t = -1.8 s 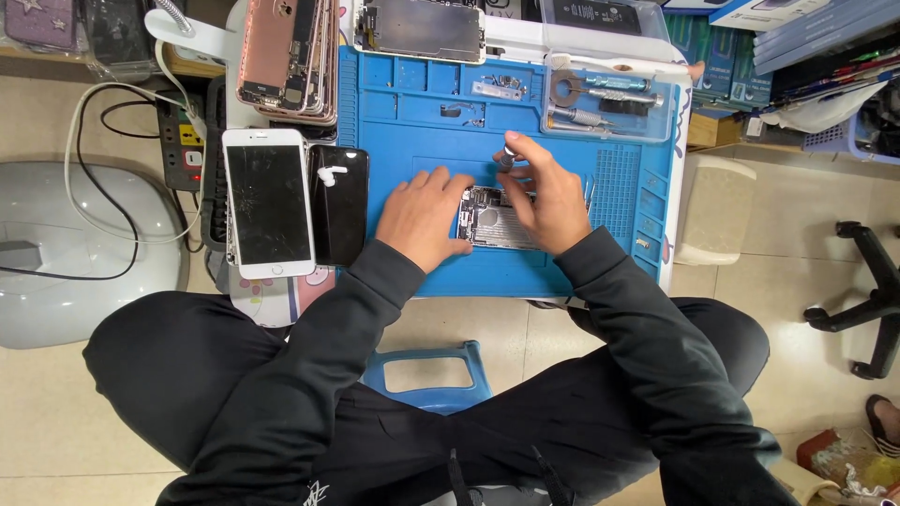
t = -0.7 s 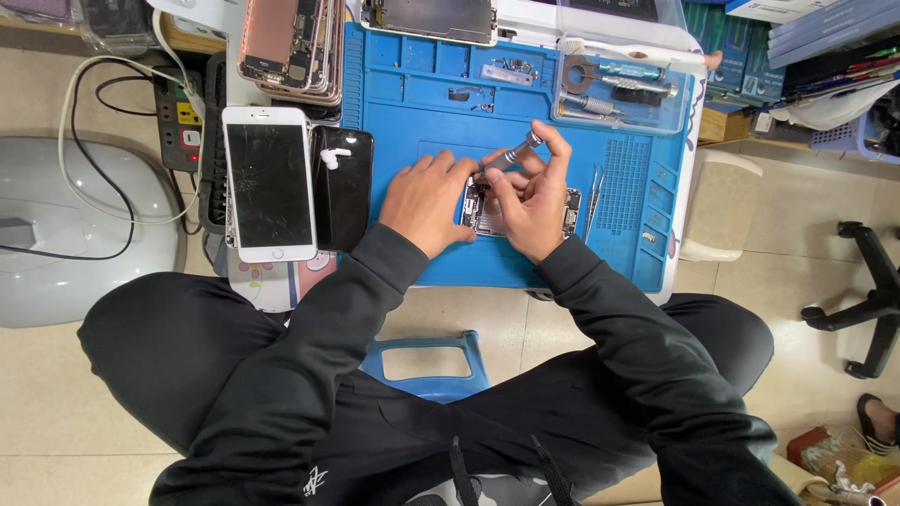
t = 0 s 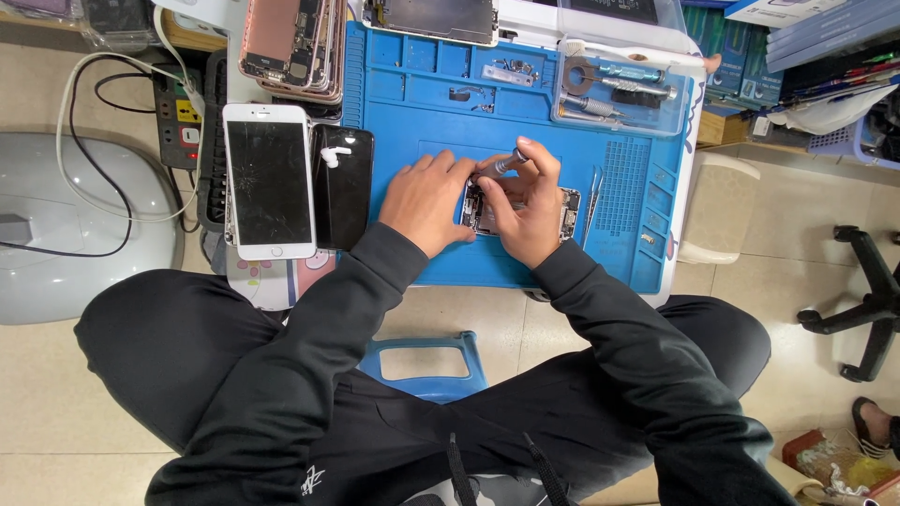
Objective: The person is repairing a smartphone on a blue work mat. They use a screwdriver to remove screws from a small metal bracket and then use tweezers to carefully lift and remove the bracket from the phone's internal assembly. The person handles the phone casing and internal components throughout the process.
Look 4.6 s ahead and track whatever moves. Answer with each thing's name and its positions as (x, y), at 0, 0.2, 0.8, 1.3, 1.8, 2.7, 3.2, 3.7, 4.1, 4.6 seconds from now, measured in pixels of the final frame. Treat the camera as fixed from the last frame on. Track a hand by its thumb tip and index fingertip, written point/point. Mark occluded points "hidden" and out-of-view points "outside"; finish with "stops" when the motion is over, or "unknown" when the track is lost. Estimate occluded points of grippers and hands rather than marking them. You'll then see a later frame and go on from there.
silver precision screwdriver: (503, 163) (500, 168) (485, 179) (487, 176) (481, 174) (497, 170) hidden hidden hidden hidden
left hand: (470, 235)/(471, 169) (470, 236)/(470, 169) (469, 232)/(472, 170) (469, 234)/(473, 171) (468, 234)/(471, 173) (475, 238)/(472, 171) (496, 190)/(505, 175) (512, 187)/(514, 181) stops
right hand: (487, 178)/(522, 136) (484, 179)/(515, 141) (479, 180)/(480, 168) (482, 175)/(484, 163) (473, 178)/(477, 165) (488, 172)/(496, 158) (480, 187)/(479, 175) (477, 195)/(496, 146) (481, 187)/(483, 179) (486, 184)/(492, 187)

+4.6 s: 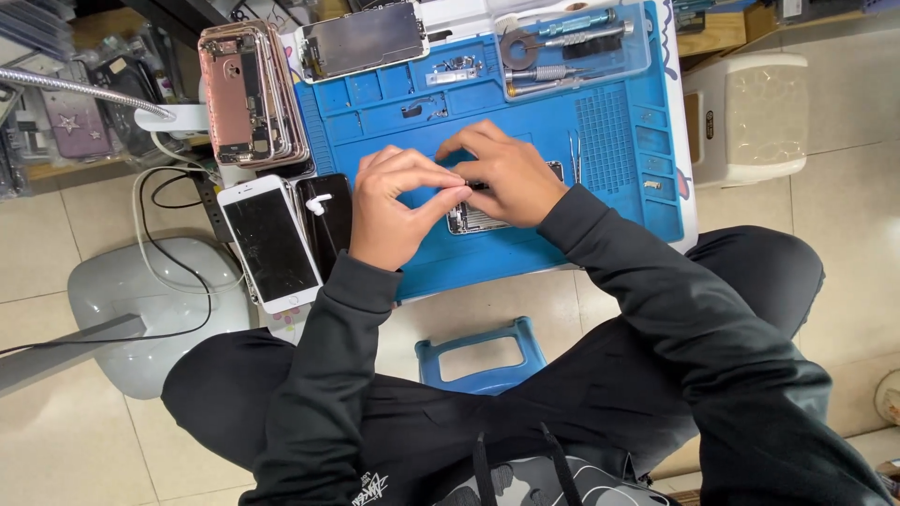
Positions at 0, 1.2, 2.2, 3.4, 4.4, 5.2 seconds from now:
opened phone body with exposed internals: (503, 200) (503, 200) (503, 200) (503, 200) (504, 195) (453, 153)
left hand: (460, 184)/(460, 183) (453, 179)/(453, 179) (459, 178)/(460, 176) (455, 210)/(456, 184) (418, 189)/(423, 179) (497, 255)/(492, 253)
right hand: (453, 188)/(460, 189) (442, 190)/(455, 191) (440, 193)/(453, 187) (573, 54)/(571, 33) (512, 220)/(487, 171) (440, 154)/(430, 128)

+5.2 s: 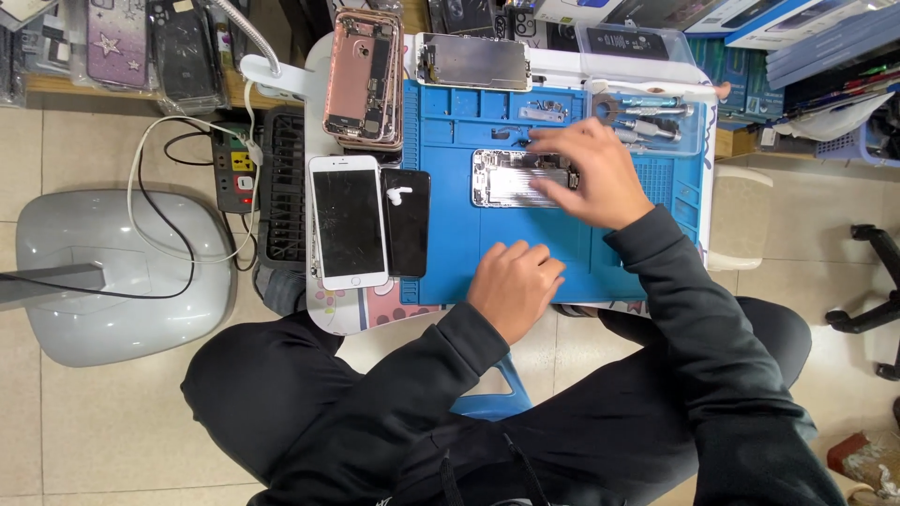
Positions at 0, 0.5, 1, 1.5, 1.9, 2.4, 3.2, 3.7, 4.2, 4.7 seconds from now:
phone screen assembly with metal backplate: (472, 63) (467, 63) (523, 99) (593, 225) (577, 232) (561, 244) (563, 247) (574, 242) stops
left hand: (557, 279)/(552, 276) (553, 246)/(550, 241) (559, 211)/(488, 149) (574, 237)/(572, 210) (541, 229)/(547, 221) (525, 222)/(541, 231) (536, 225)/(549, 252) (543, 220)/(565, 239) (550, 219)/(575, 233) (543, 223)/(556, 249)
right hand: (533, 177)/(532, 152) (479, 100)/(462, 52) (511, 147)/(524, 69) (586, 250)/(617, 205) (576, 250)/(613, 203) (566, 249)/(594, 197) (560, 252)/(596, 213) (575, 239)/(601, 207) (592, 222)/(600, 203) (598, 219)/(603, 201)

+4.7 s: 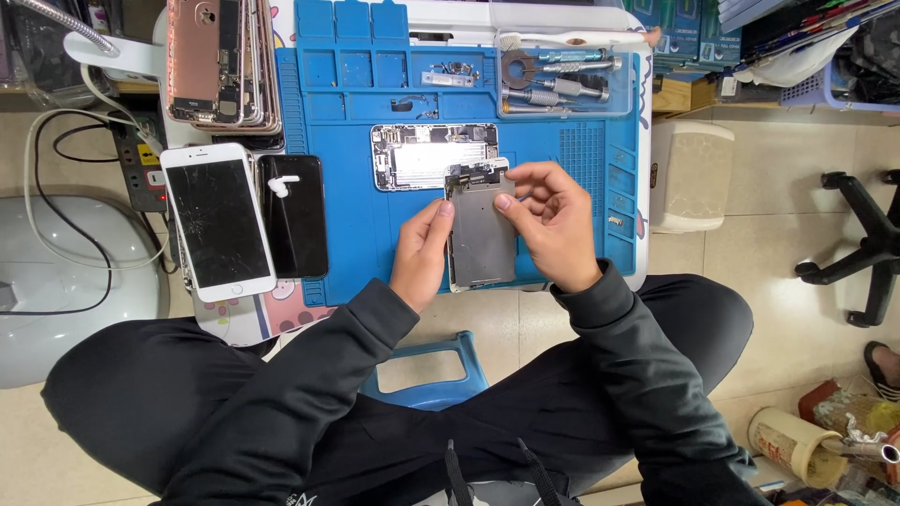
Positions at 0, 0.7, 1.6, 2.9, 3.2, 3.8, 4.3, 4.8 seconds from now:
phone screen assembly with metal backplate: (481, 228) (480, 229) (480, 227) (466, 231) (467, 232) (466, 235) (448, 205) (470, 209)
left hand: (448, 205)/(465, 233) (473, 217)/(480, 212) (474, 210)/(481, 213) (471, 200)/(468, 219) (474, 200)/(467, 222) (472, 201)/(463, 225) (436, 185)/(434, 200) (465, 214)/(443, 146)
right hand: (504, 196)/(509, 176) (499, 195)/(511, 177) (513, 184)/(500, 189) (499, 198)/(489, 203) (500, 197)/(491, 206) (497, 197)/(489, 208) (481, 201)/(465, 198) (504, 212)/(498, 218)

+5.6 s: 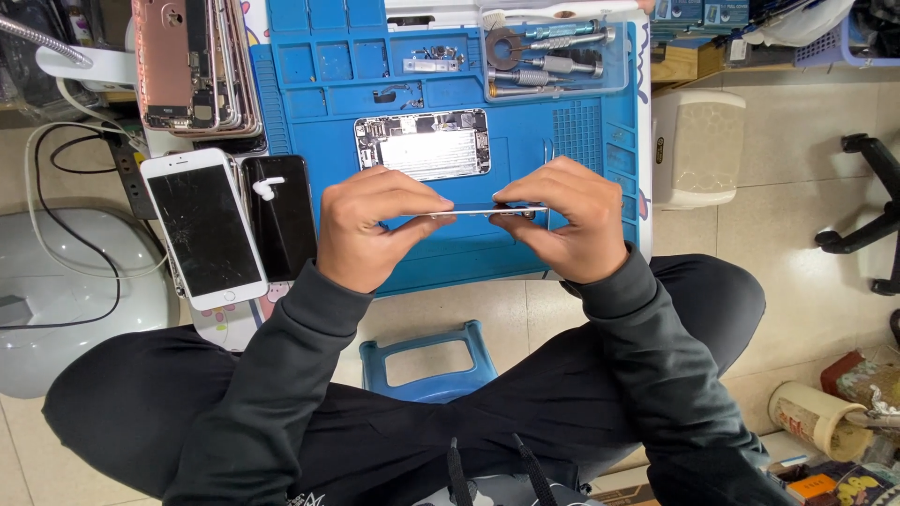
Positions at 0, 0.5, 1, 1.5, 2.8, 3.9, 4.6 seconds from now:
phone screen assembly with metal backplate: (461, 212) (451, 194) (453, 199) (454, 207) (435, 223) (441, 217) (429, 233)
metal tweezers: (553, 150) (553, 150) (553, 150) (553, 150) (553, 150) (553, 150) (549, 192)
left hand: (452, 210)/(455, 214) (437, 192)/(437, 180) (443, 197)/(442, 184) (445, 202)/(445, 192) (454, 234)/(453, 209) (456, 220)/(452, 218) (446, 216)/(456, 200)
right hand: (492, 208)/(491, 199) (526, 195)/(514, 159) (521, 179)/(515, 169) (517, 188)/(507, 173) (480, 218)/(470, 217) (472, 218)/(462, 215) (538, 151)/(527, 144)

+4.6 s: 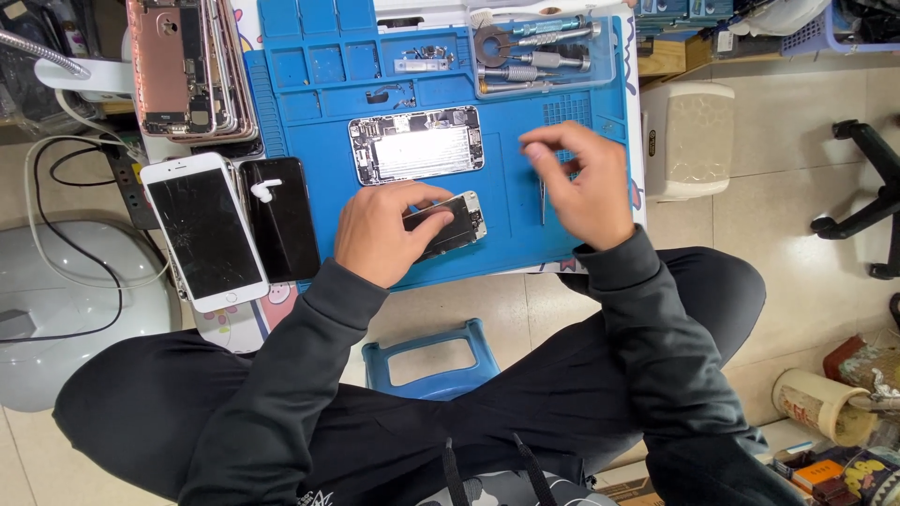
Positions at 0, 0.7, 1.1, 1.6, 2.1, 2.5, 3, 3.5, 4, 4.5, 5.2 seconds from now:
phone screen assembly with metal backplate: (426, 229) (437, 201) (439, 202) (440, 202) (441, 204) (441, 205) (438, 203) (440, 204) (439, 208) (433, 206) (431, 211)
metal tweezers: (541, 183) (577, 170) (651, 128) (676, 129) (658, 132) (658, 133) (657, 133) (658, 133) (580, 170) (527, 183) (532, 181)
left hand: (442, 212)/(452, 196) (447, 201)/(448, 202) (451, 206)/(447, 202) (451, 207)/(446, 203) (452, 207)/(446, 203) (451, 208)/(446, 204) (450, 207)/(447, 200) (453, 210)/(451, 198) (463, 216)/(458, 192) (455, 203)/(456, 193) (450, 200)/(455, 205)
right hand: (530, 144)/(519, 138) (576, 153)/(569, 136) (648, 121)/(676, 97) (656, 118)/(643, 121) (640, 119)/(632, 120) (641, 120)/(631, 120) (640, 119)/(631, 120) (638, 119)/(629, 120) (533, 161)/(532, 168) (487, 181)/(479, 185) (497, 181)/(489, 189)

